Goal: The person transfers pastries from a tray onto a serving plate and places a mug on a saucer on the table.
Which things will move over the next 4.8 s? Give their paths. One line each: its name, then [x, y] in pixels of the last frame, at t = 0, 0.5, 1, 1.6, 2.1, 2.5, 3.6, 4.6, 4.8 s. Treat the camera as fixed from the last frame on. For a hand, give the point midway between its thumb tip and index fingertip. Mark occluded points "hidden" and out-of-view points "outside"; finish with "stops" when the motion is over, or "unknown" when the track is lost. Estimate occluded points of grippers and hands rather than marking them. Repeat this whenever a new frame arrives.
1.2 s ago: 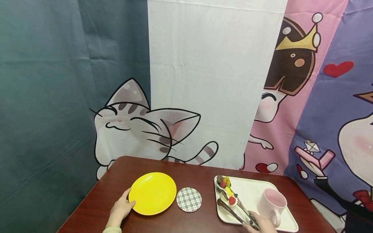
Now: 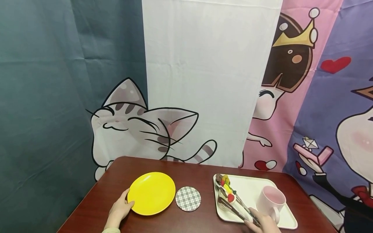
metal tongs: [241, 210] [240, 208] [233, 204] [220, 198] [199, 193] [186, 192] [159, 193] [160, 197] [160, 198]
round cream cake with strawberry: [227, 197] [227, 196] [218, 191] [206, 185] [185, 182] [173, 181] [145, 187] stops
right hand: [246, 218] [246, 216] [237, 211] [223, 204] [202, 197] [189, 196] [160, 198] [163, 204] [165, 205]

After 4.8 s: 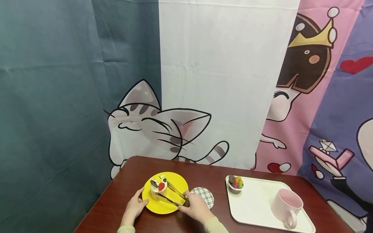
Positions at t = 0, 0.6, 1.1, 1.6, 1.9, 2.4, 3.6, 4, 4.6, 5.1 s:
metal tongs: [174, 197] [196, 203] [222, 200] [249, 197] [252, 201] [249, 200] [244, 195] [246, 197] [247, 196] [247, 192]
chocolate fruit cupcake: [235, 184] [235, 184] [235, 184] [235, 184] [235, 184] [235, 184] [234, 180] [235, 180] [235, 179] [232, 177]
right hand: [180, 205] [199, 210] [226, 211] [253, 208] [257, 212] [255, 211] [248, 204] [250, 206] [253, 205] [253, 199]

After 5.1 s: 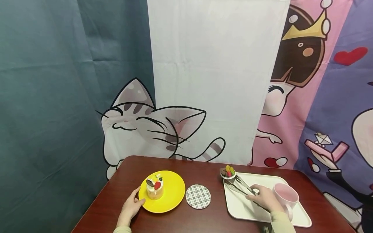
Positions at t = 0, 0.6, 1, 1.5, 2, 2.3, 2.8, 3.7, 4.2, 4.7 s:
metal tongs: [244, 188] [245, 192] [246, 193] [242, 189] [240, 186] [240, 187] [219, 186] [184, 196] [191, 199] [237, 202]
chocolate fruit cupcake: [228, 173] [231, 176] [231, 176] [231, 176] [231, 176] [230, 176] [211, 175] [173, 188] stops
right hand: [249, 195] [251, 200] [252, 202] [244, 193] [242, 191] [242, 193] [222, 192] [187, 202] [197, 209] [240, 211]

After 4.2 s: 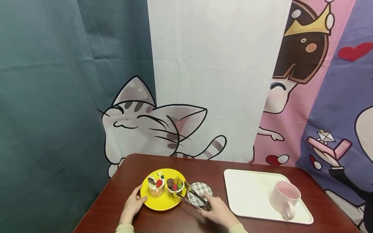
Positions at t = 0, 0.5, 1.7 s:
metal tongs: [193, 197] [239, 200] [261, 208]
right hand: [199, 207] [242, 208] [297, 203]

